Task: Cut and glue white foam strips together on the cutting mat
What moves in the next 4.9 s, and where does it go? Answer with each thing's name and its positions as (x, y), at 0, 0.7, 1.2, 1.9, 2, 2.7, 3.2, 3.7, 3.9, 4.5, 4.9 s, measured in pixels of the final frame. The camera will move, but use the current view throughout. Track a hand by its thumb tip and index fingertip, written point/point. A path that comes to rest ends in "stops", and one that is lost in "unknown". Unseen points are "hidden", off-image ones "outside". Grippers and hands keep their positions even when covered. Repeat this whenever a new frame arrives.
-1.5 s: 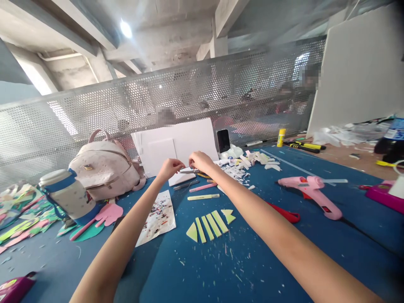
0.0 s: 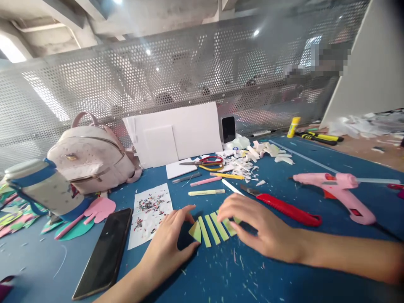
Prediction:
triangular foam piece: (196, 231) (196, 231) (191, 227) (193, 235) (192, 235) (190, 240) (189, 241) stops
green and white foam strip: (205, 231) (205, 231) (205, 231) (205, 231) (205, 231) (205, 231) (207, 229) (207, 242) (203, 242) stops
green and white foam strip: (213, 230) (213, 230) (213, 230) (213, 230) (213, 230) (213, 230) (213, 230) (213, 230) (213, 230) (213, 230) (216, 239)
left hand: (192, 240)/(196, 209) (194, 237)/(197, 219) (183, 231)/(194, 226) (189, 239)/(200, 218) (184, 239)/(198, 216) (198, 247)/(199, 232) (186, 237)/(192, 240) (168, 226)/(178, 228) (168, 226)/(176, 230) (171, 223)/(179, 225) (171, 224)/(180, 226)
right hand: (234, 223)/(221, 224) (240, 235)/(230, 244) (242, 244)/(234, 256) (242, 246)/(235, 257) (242, 246)/(234, 256) (214, 264)/(201, 216) (219, 244)/(190, 213) (211, 253)/(185, 224) (206, 261)/(182, 223) (222, 247)/(201, 214) (219, 246)/(197, 222)

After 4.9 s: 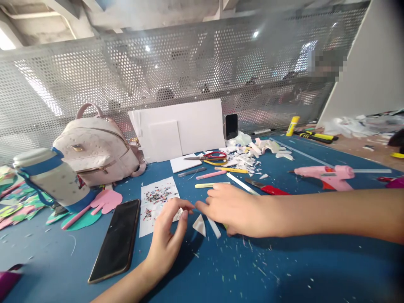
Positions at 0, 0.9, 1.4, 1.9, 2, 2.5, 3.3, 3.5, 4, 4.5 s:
left hand: (186, 211)/(194, 213) (202, 238)/(199, 205) (197, 224)/(190, 196) (209, 235)/(202, 201) (207, 234)/(202, 201) (207, 235)/(202, 203) (204, 228)/(202, 204) (204, 227)/(201, 205) (201, 225)/(200, 204) (216, 240)/(211, 200)
right hand: (229, 232)/(207, 211) (221, 239)/(202, 213) (222, 239)/(207, 207) (223, 237)/(207, 203) (227, 235)/(211, 203) (234, 232)/(216, 200) (240, 227)/(228, 212) (232, 239)/(220, 211) (234, 234)/(223, 212) (246, 225)/(232, 203)

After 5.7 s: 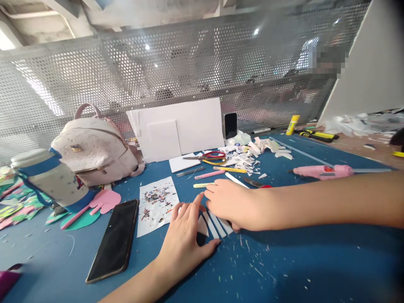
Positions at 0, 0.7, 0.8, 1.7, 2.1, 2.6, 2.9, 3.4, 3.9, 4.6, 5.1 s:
left hand: (213, 238)/(206, 197) (212, 237)/(206, 195) (211, 237)/(207, 196) (211, 238)/(207, 197) (211, 239)/(206, 197) (211, 236)/(205, 196) (210, 233)/(205, 197) (206, 231)/(205, 199) stops
right hand: (228, 231)/(214, 219) (239, 227)/(229, 210) (239, 227)/(229, 210) (230, 232)/(217, 210) (232, 230)/(220, 209) (250, 216)/(234, 195) (249, 209)/(240, 203) (252, 217)/(237, 206) (250, 218)/(243, 210) (244, 215)/(237, 205) (251, 205)/(241, 209)

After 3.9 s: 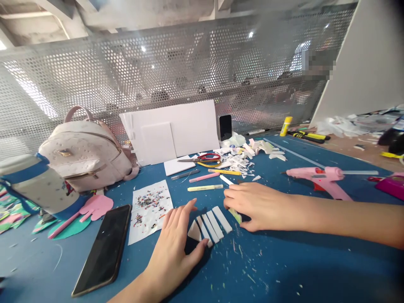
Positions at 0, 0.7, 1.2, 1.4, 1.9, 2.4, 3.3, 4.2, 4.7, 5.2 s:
pink hot glue gun: (323, 178) (323, 178) (323, 178) (323, 178) (323, 178) (323, 178) (334, 178) (301, 170) stops
fishtail-shaped foam piece: (236, 215) (231, 212) (233, 209) (238, 214) (236, 214) (222, 224) (208, 230) stops
left hand: (199, 236)/(198, 204) (198, 236)/(197, 203) (199, 235)/(198, 204) (198, 235)/(197, 204) (198, 232)/(198, 204) (227, 244)/(211, 205) (215, 240)/(205, 219) (217, 242)/(205, 221) stops
right hand: (243, 221)/(237, 214) (238, 219)/(230, 208) (244, 208)/(234, 213) (244, 204)/(240, 222) (238, 222)/(237, 212) (227, 236)/(216, 213) (337, 189)/(351, 192) (299, 176)/(298, 179) (298, 178)/(301, 184) (299, 180)/(300, 180)

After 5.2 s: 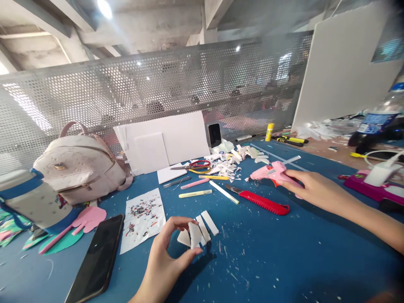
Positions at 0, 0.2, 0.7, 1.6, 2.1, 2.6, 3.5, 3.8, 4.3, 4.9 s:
fishtail-shaped foam piece: (194, 235) (194, 235) (198, 236) (196, 236) (194, 235) (205, 218) (240, 190) (247, 197) (249, 198) (253, 196)
left hand: (200, 244)/(192, 225) (199, 244)/(192, 226) (206, 246)/(197, 225) (204, 248)/(194, 227) (201, 244)/(192, 225) (211, 226)/(205, 207) (248, 195)/(242, 184) (256, 205)/(247, 191) (260, 207)/(250, 194) (259, 198)/(249, 192)
right hand: (276, 182)/(280, 182) (276, 182)/(277, 181) (273, 182)/(271, 179) (274, 179)/(276, 180) (274, 179)/(276, 176) (273, 176)/(279, 184) (278, 174)/(284, 184) (275, 181)/(280, 186) (278, 177)/(287, 191) (278, 178)/(288, 190)

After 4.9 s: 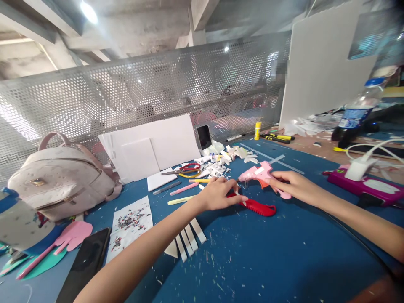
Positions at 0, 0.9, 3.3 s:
fishtail-shaped foam piece: (241, 198) (186, 214) (178, 226)
left hand: (246, 201)/(237, 194) (190, 223)/(182, 203) (182, 234)/(177, 214)

